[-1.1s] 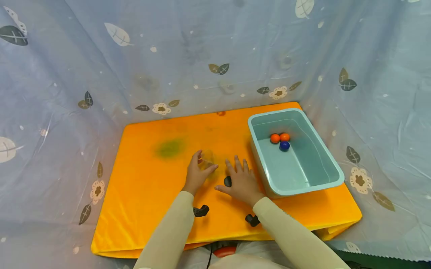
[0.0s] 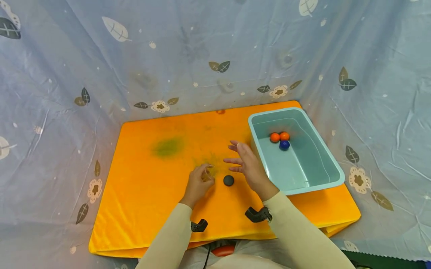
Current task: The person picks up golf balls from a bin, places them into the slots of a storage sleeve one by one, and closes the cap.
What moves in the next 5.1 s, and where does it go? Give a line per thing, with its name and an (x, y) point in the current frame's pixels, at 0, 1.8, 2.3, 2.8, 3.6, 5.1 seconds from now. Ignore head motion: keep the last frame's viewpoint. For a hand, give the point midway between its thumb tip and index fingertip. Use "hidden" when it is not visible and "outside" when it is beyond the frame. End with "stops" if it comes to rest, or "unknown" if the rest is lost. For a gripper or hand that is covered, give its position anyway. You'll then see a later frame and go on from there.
blue golf ball: (284, 145) (284, 145) (277, 146) (282, 140) (282, 127) (210, 170)

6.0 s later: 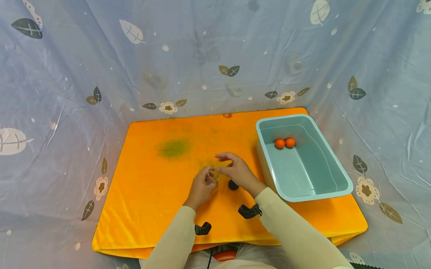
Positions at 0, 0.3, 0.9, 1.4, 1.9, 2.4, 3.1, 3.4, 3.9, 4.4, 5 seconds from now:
orange golf ball: (279, 143) (279, 143) (279, 143) (279, 143) (279, 143) (279, 143) (276, 142) (277, 141) (282, 136) (285, 130) (274, 125)
right hand: (217, 163) (222, 151) (250, 123) (281, 115) (290, 125) (291, 133) (282, 135) (280, 138) (284, 133) (289, 126) (277, 119)

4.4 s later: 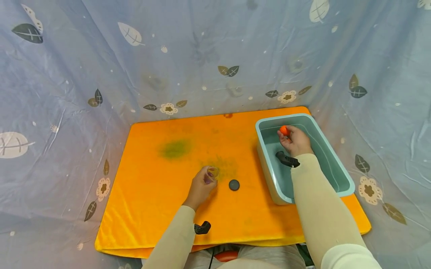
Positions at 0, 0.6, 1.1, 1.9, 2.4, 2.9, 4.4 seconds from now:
orange golf ball: (284, 130) (273, 125) (250, 133) (219, 164) (209, 178) stops
right hand: (289, 126) (276, 118) (252, 128) (216, 164) (214, 168) (218, 159) (283, 115)

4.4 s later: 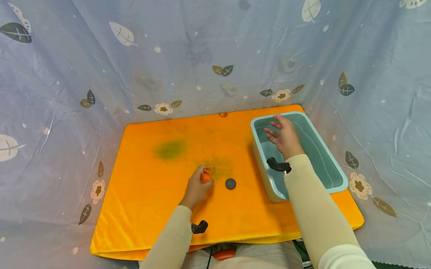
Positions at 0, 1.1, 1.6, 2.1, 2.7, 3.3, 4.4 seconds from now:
orange golf ball: (285, 140) (285, 140) (282, 137) (281, 136) (280, 135) (283, 128) (268, 118)
right hand: (278, 114) (293, 128) (288, 127) unknown

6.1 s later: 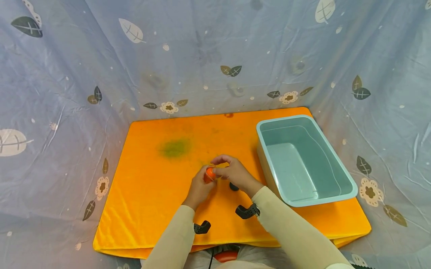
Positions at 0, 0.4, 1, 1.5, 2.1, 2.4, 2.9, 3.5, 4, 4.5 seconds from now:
black round cap: (234, 186) (234, 186) (234, 186) (234, 186) (229, 186) (231, 177) (213, 167) (211, 173) (206, 176) (220, 171)
orange golf ball: (211, 173) (211, 173) (210, 173) (211, 173) (210, 174) (210, 174) (209, 175) (207, 179) (204, 181) hidden
right hand: (213, 168) (223, 163) (242, 173) (236, 179) (227, 187) (227, 178) (212, 167) (207, 174) (207, 181) (217, 172)

